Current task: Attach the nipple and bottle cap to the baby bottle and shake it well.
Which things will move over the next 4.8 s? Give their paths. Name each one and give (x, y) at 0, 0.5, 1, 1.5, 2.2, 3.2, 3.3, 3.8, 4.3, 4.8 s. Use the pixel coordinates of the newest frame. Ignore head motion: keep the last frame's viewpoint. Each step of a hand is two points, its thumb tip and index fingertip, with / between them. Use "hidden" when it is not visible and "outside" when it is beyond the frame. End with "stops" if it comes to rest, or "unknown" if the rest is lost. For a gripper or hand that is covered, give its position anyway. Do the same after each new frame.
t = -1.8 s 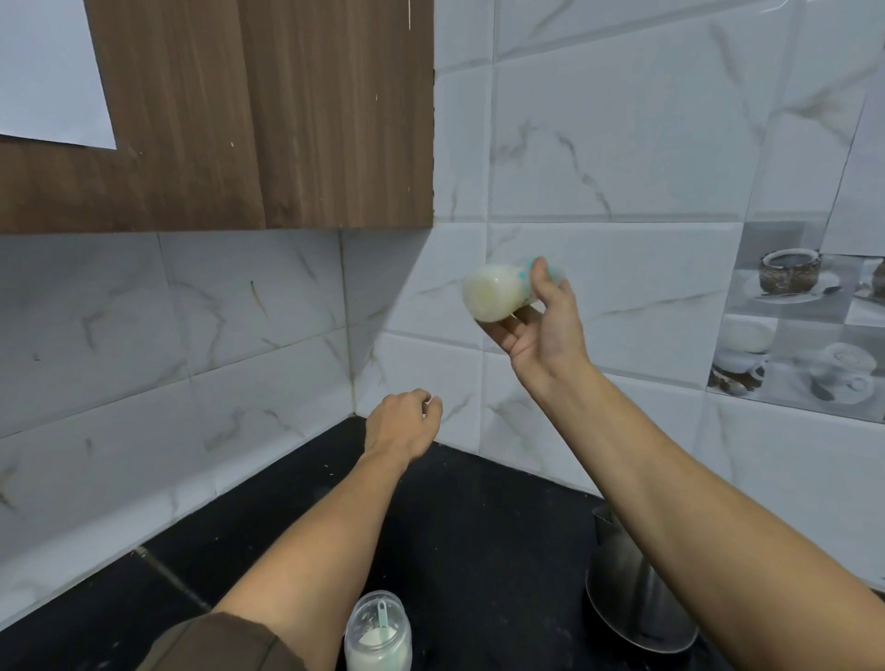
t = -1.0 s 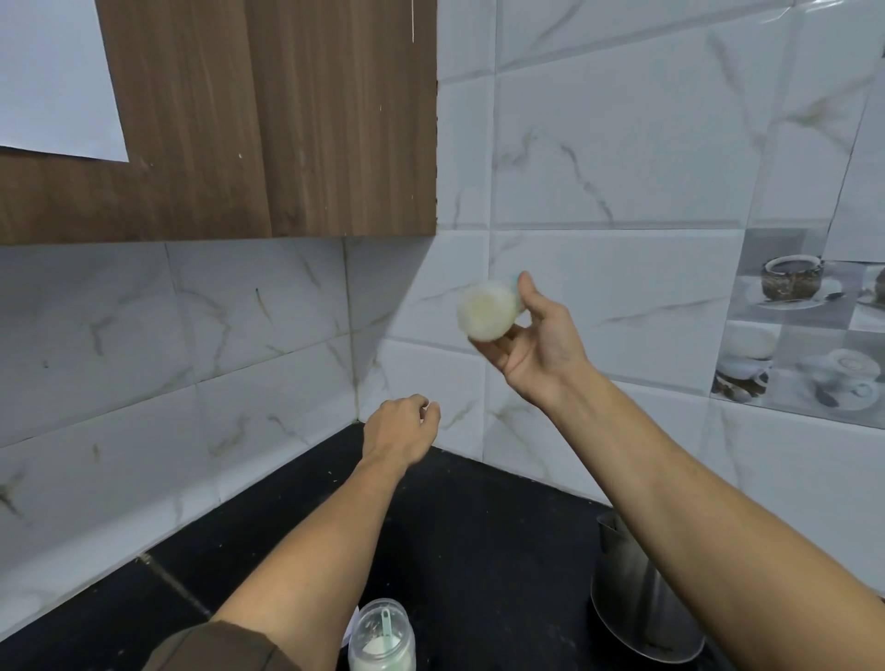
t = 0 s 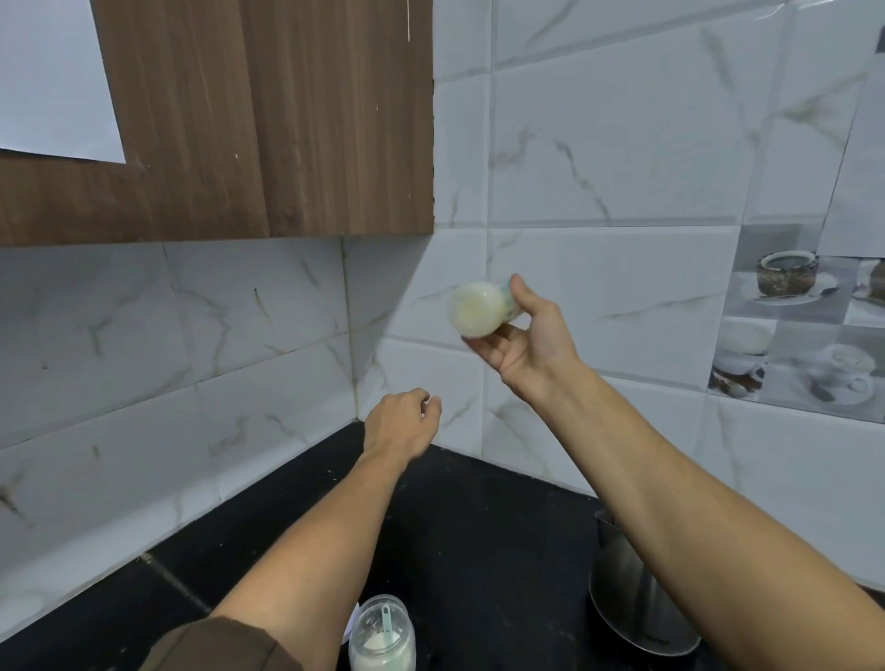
baby bottle with blue collar: (485, 307) (467, 323) (502, 295) (475, 313) (465, 327) (508, 301) (476, 332) (484, 317) (523, 280) (489, 297)
right hand: (492, 283)/(478, 293) (475, 291)/(467, 286) (509, 276)/(496, 293) (477, 294)/(501, 252) (468, 308)/(494, 271) (516, 278)/(509, 288) (484, 300)/(475, 295) (505, 279)/(496, 282) (530, 261)/(551, 257) (486, 296)/(522, 241)

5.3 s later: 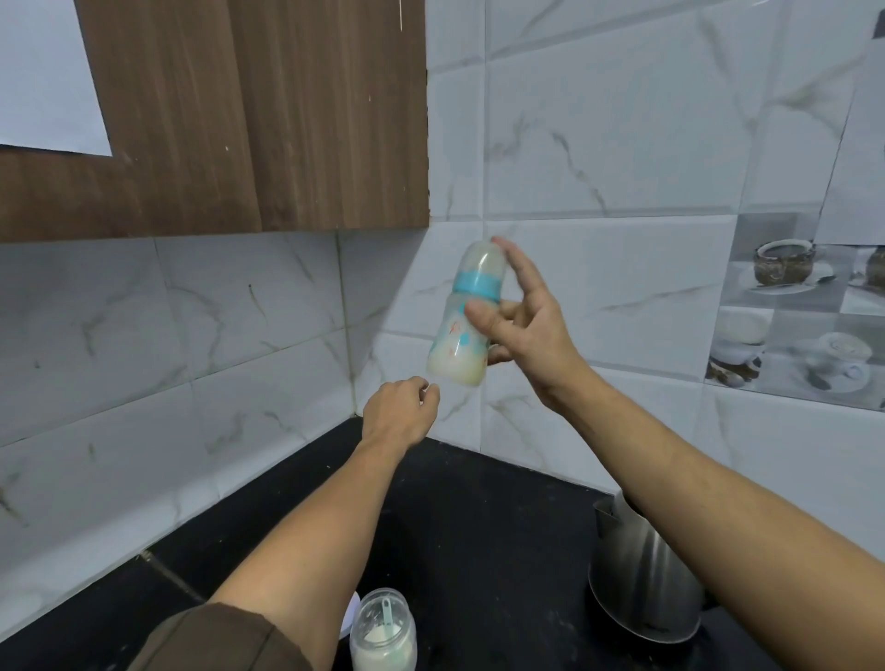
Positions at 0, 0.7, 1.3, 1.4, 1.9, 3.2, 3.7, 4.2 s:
baby bottle with blue collar: (467, 314) (479, 301) (507, 275) (496, 281) (466, 321) (511, 261) (466, 320) (493, 297)
right hand: (466, 307)/(495, 241) (476, 302)/(504, 237) (510, 260)/(545, 229) (503, 261)/(537, 224) (475, 298)/(504, 239) (510, 246)/(557, 208) (466, 313)/(492, 239) (503, 262)/(514, 256)

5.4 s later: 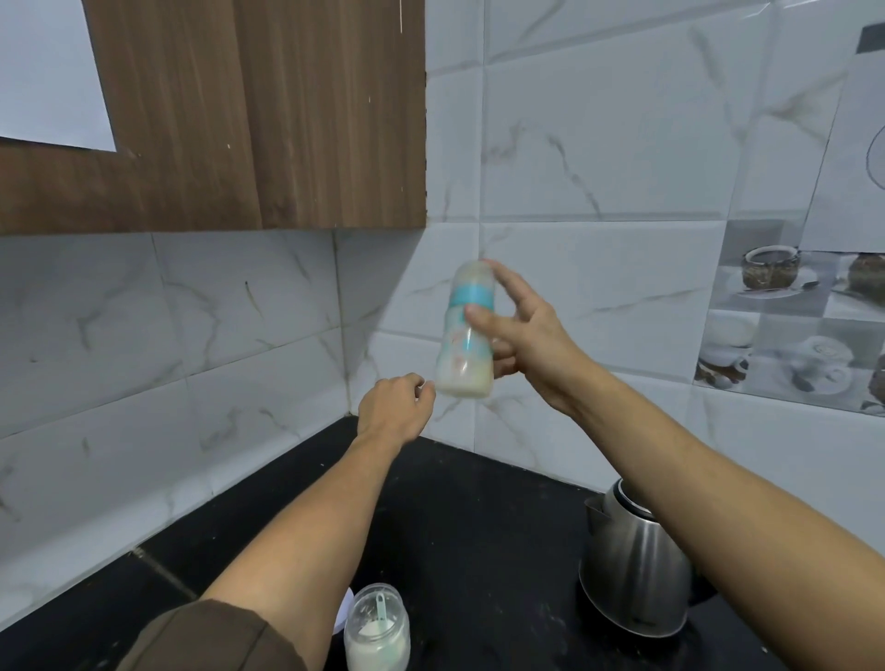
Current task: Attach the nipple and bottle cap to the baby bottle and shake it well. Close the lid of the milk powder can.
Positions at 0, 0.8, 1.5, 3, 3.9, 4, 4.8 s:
baby bottle with blue collar: (467, 329) (463, 343) (520, 502) (526, 606) stops
round lavender jar lid: (342, 609) (342, 609) hidden hidden (316, 609) (317, 609) (366, 546)
left hand: (423, 381)/(417, 392) (418, 381)/(415, 391) (492, 492)/(506, 481) (403, 507)/(414, 497) (280, 551)/(290, 539) (281, 551)/(291, 539) (328, 570)/(341, 553)
right hand: (469, 308)/(488, 262) (457, 343)/(476, 280) (503, 514)/(528, 479) (460, 544)/(479, 474) (318, 643)/(321, 585) (322, 642)/(321, 584) (358, 563)/(389, 537)

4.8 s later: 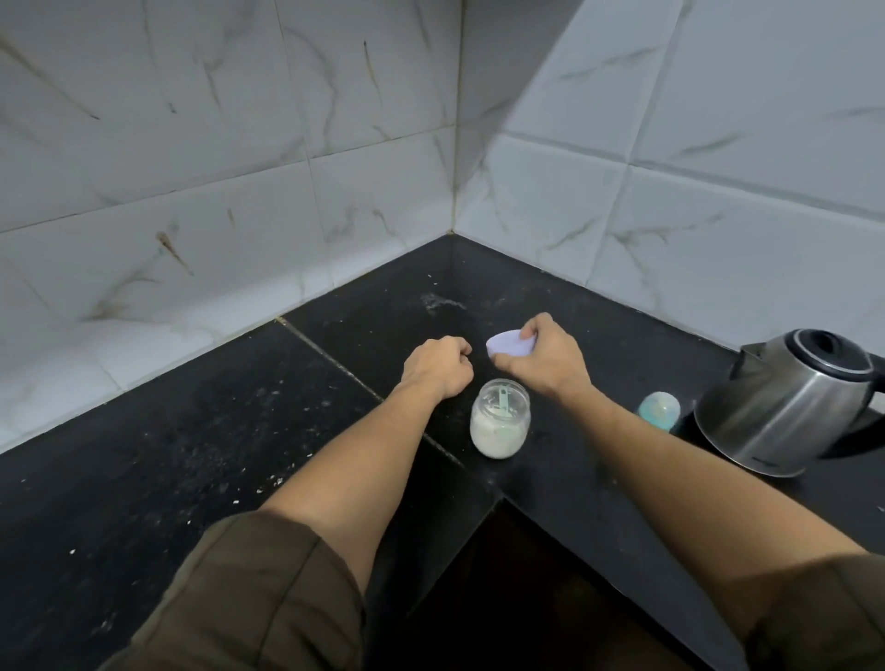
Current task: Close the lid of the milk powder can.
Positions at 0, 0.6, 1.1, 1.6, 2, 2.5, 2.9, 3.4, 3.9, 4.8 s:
clear milk powder jar: (499, 419) (502, 440) (499, 442) (498, 440) (502, 436) (500, 436) (501, 438) (503, 436) (502, 438) (644, 385)
round lavender jar lid: (510, 344) (508, 400) (503, 398) (502, 398) (504, 396) (504, 396) (501, 392) (501, 391) (501, 390) (660, 345)
left hand: (459, 361)/(467, 351) (496, 440)/(468, 366) (512, 438)/(463, 367) (510, 435)/(460, 360) (515, 441)/(459, 360) (515, 439)/(459, 360) (516, 439)/(460, 359) (518, 439)/(464, 357) (519, 435)/(469, 358) (602, 360)/(568, 289)
right hand: (495, 359)/(525, 342) (491, 415)/(511, 384) (482, 411)/(523, 391) (487, 422)/(500, 358) (494, 384)/(523, 385) (487, 387)/(516, 382) (480, 393)/(517, 382) (490, 405)/(514, 397) (487, 403)/(514, 391) (641, 361)/(669, 356)

